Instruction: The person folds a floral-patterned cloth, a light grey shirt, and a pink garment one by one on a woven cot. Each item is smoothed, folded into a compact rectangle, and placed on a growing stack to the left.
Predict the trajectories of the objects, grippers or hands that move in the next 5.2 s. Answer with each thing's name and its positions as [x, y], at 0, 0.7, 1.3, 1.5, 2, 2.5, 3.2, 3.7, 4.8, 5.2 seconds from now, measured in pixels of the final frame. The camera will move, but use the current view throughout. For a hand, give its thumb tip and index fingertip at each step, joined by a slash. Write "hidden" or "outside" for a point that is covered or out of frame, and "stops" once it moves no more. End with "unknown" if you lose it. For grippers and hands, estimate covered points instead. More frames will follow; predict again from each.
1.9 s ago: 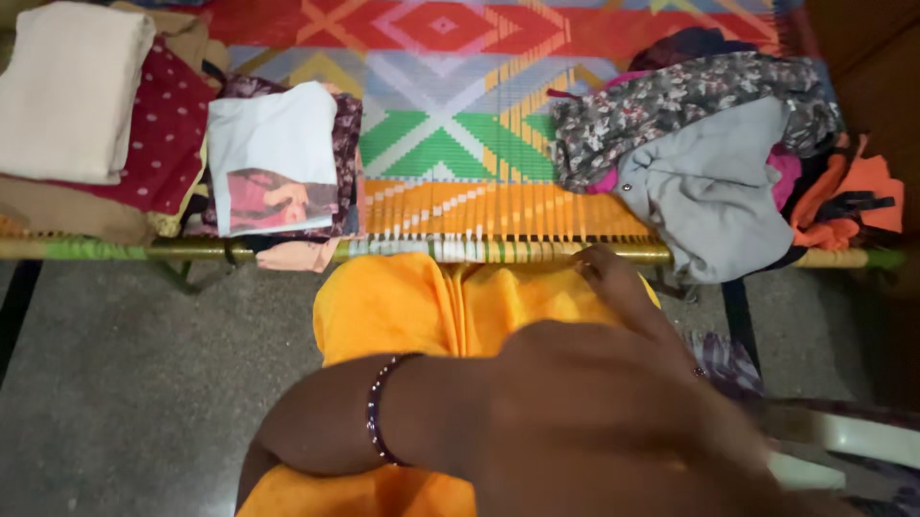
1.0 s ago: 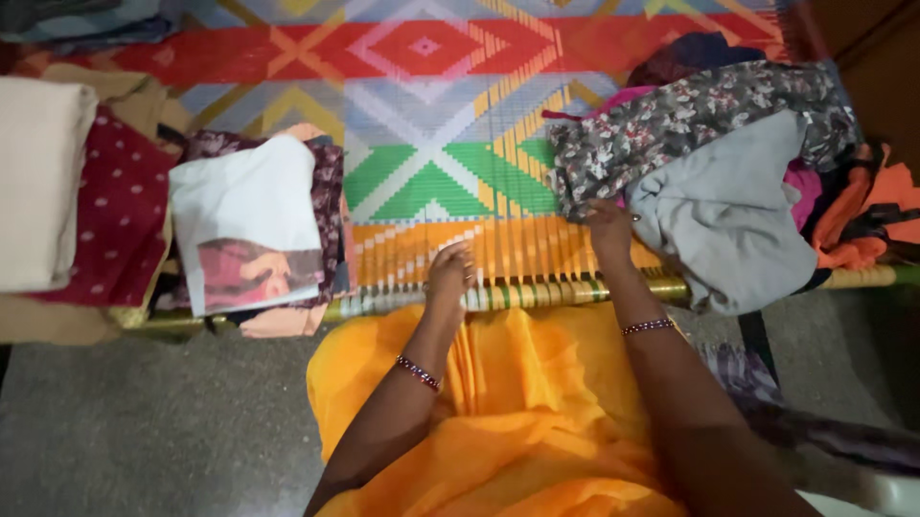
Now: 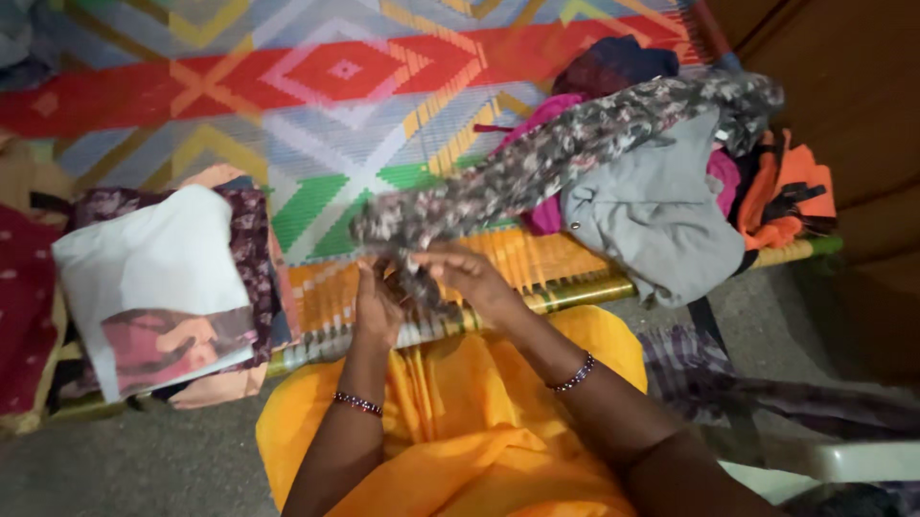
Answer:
dark floral-patterned cloth: [568, 146] [523, 178] [502, 191] [506, 190] [458, 240] [422, 258] [343, 245] [343, 245] [344, 246] [341, 253]
left hand: [369, 263]/[395, 250] [317, 271]/[289, 249] [418, 305]/[422, 278] [418, 308]/[409, 269] [384, 255]/[362, 225] [410, 281]/[413, 250] [443, 377]/[461, 349] [487, 453]/[511, 426] [456, 279]/[450, 241] [471, 293]/[438, 240]
right hand: [437, 272]/[421, 260] [554, 209]/[566, 202] [555, 195]/[579, 194] [567, 198]/[593, 193] [466, 294]/[461, 263] [444, 297]/[439, 293] [476, 262]/[478, 252] [469, 254]/[470, 245] [494, 229]/[482, 221] [469, 256]/[454, 240]

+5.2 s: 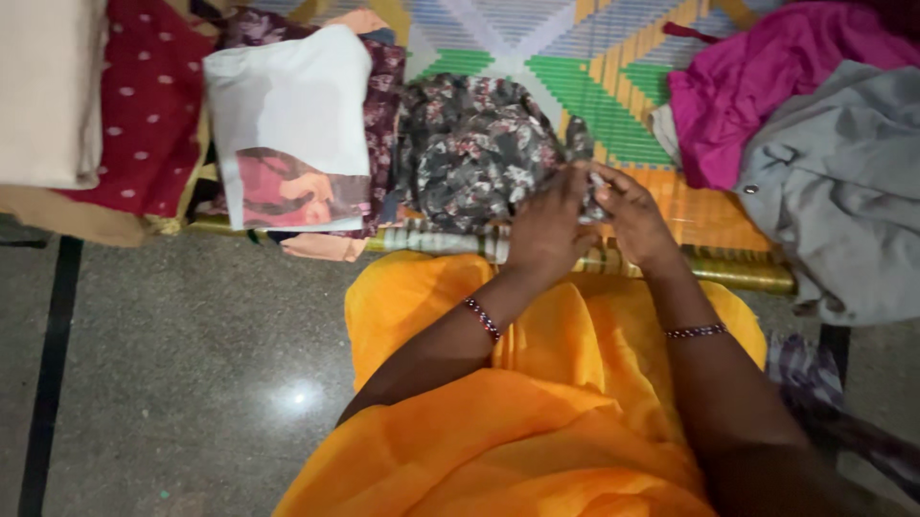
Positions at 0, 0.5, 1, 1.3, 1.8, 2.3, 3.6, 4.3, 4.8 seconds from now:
dark floral-patterned cloth: [482, 151] [472, 140] [685, 76] [739, 93] [615, 88] [698, 129] [698, 199] [624, 193] [605, 194]
left hand: [592, 234]/[574, 164] [550, 103]/[524, 139] outside outside outside [214, 18]/outside [564, 217]/[569, 182] [420, 155]/[415, 153] [419, 153]/[393, 142]
right hand: [602, 191]/[587, 168] [624, 169]/[620, 147] [553, 217]/[585, 162] [568, 199]/[584, 167] [749, 149]/[752, 135] outside [659, 176]/[667, 171] [620, 174]/[677, 135] [519, 252]/[513, 224]

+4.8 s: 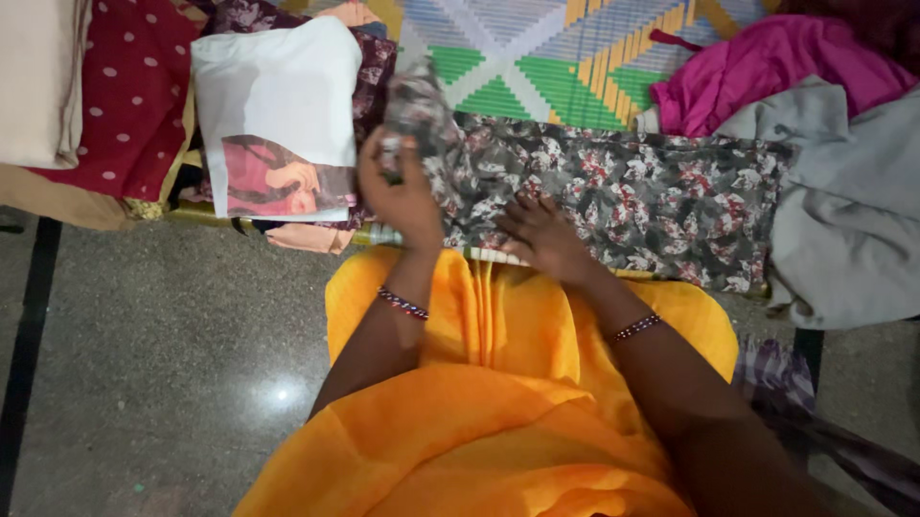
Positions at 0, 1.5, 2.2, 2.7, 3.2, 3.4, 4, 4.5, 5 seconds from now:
dark floral-patterned cloth: [589, 187] [636, 187] [619, 185] [603, 179] [544, 180] [531, 178] [530, 170] [530, 175] [536, 178]
left hand: [406, 139]/[381, 127] [513, 196]/[514, 146] [528, 215]/[516, 164] [478, 176]/[447, 161] [445, 165]/[416, 130] [521, 212]/[512, 154] [529, 223]/[526, 171] [517, 218]/[523, 169] [505, 208]/[528, 161]
right hand: [505, 244]/[500, 217] [587, 196]/[608, 150] [535, 204]/[548, 163] [574, 186]/[593, 163] [544, 206]/[556, 172] [558, 191]/[577, 156] [620, 189]/[665, 168] [637, 206]/[694, 189] [639, 208]/[651, 204]

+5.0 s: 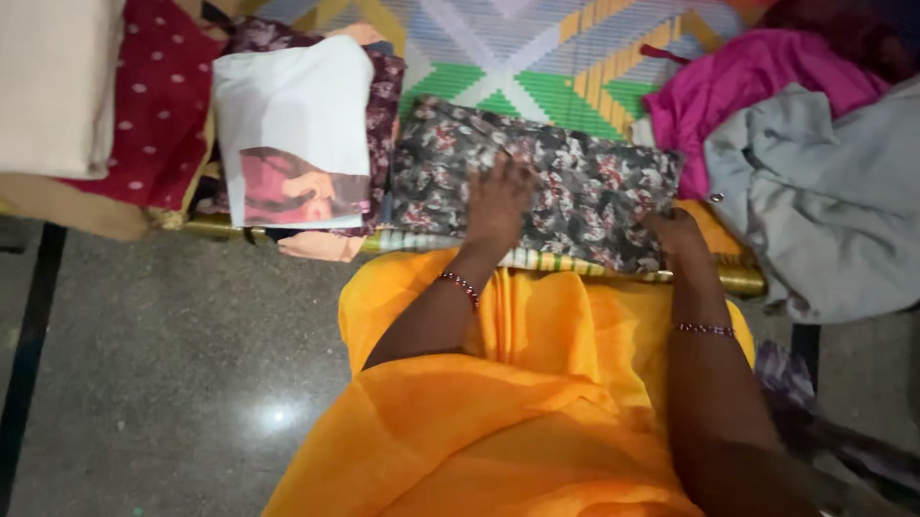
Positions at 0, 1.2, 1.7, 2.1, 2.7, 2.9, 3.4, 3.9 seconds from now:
dark floral-patterned cloth: [539, 187] [558, 165] [569, 167] [543, 165] [536, 157] stops
left hand: [509, 216]/[531, 170] [571, 234]/[566, 179] [452, 135]/[476, 134] [493, 161]/[472, 128] [517, 182]/[494, 143] [548, 201]/[539, 157] [527, 209]/[513, 163] [503, 206]/[485, 163]
right hand: [638, 215]/[650, 212] [680, 197]/[691, 163] [615, 183]/[629, 151] [489, 231]/[488, 191] [500, 235]/[504, 190] [515, 225]/[509, 191] [532, 204]/[549, 164] [544, 216]/[581, 176]

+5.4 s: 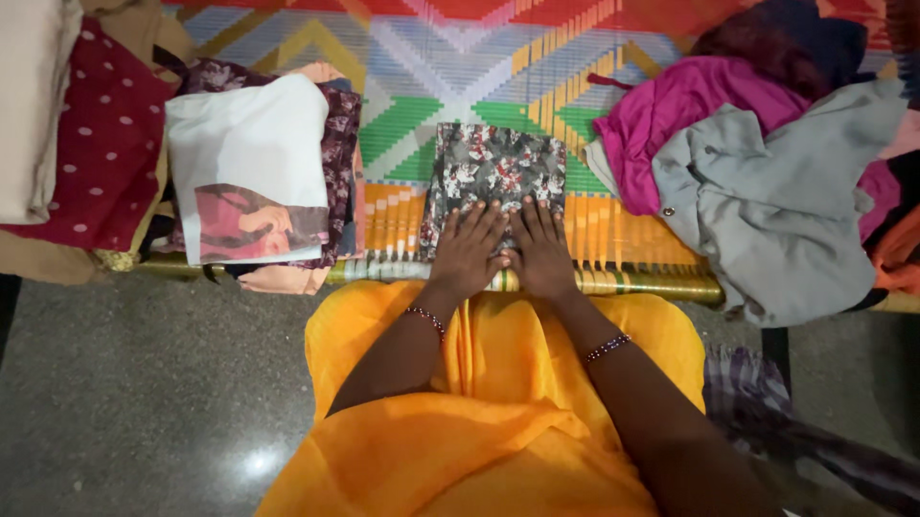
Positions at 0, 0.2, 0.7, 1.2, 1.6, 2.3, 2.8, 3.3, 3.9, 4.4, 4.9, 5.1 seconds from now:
dark floral-patterned cloth: [497, 187] [497, 187] [497, 187] [497, 187] [497, 187] [497, 187] [497, 187] [497, 187] [497, 187] [497, 187] [508, 207] [515, 207]
left hand: [507, 258]/[503, 213] [507, 258]/[502, 210] [498, 252]/[487, 203] [487, 239]/[457, 189] [492, 244]/[479, 201] [495, 231]/[478, 193] [498, 229]/[477, 192] [500, 231]/[480, 192] [503, 225]/[484, 186] [501, 219]/[481, 180] [484, 190]/[467, 188] [490, 200]/[488, 196]
right hand: [504, 252]/[514, 209] [505, 251]/[513, 210] [507, 251]/[530, 206] [516, 240]/[557, 203] [490, 233]/[497, 192] [479, 211]/[483, 170] [477, 163]/[490, 132] [537, 170]/[555, 153] [506, 207]/[522, 175] [571, 214]/[596, 187] [589, 224]/[614, 207] [592, 221]/[610, 207]

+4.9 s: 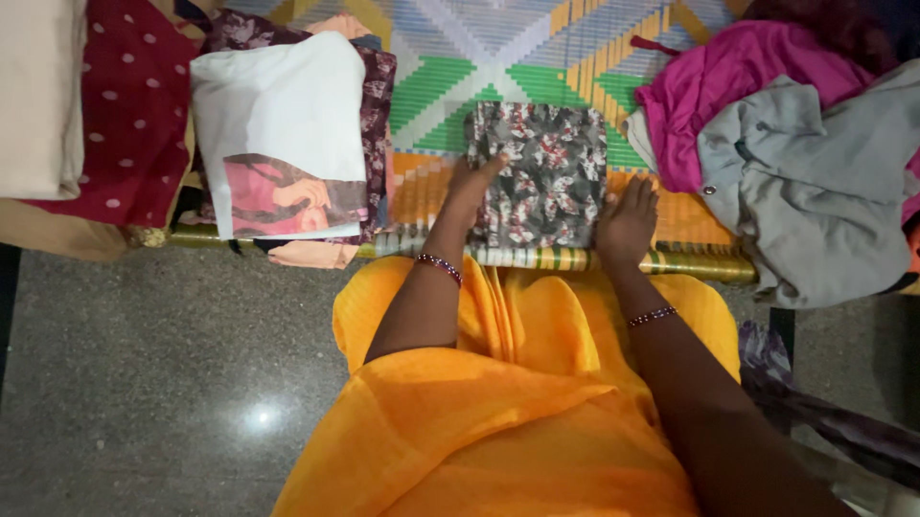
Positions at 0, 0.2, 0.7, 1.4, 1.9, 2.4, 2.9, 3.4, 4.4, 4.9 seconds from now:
dark floral-patterned cloth: [538, 175] [543, 175] [490, 139] [293, 95] [296, 123] stops
light grey shirt: [812, 190] [812, 190] [812, 190] [812, 190] [812, 190] [812, 190] [812, 190] [812, 190] [805, 181] [780, 192]
left hand: [507, 155]/[486, 153] [512, 166]/[508, 163] [473, 134]/[452, 105] [294, 144]/[278, 137] [330, 71]/[246, 28] [314, 63]/[238, 26] [281, 90]/[222, 57] [454, 187]/[446, 151] [498, 202]/[499, 191] [500, 203]/[507, 195]
right hand: [612, 195]/[638, 177] [617, 192]/[636, 178] [613, 178]/[620, 172] [591, 186]/[598, 175] [591, 186]/[599, 173] [586, 198]/[596, 186] [595, 189]/[608, 171] [660, 164]/[681, 148] [664, 161]/[712, 154] [559, 195]/[555, 164]

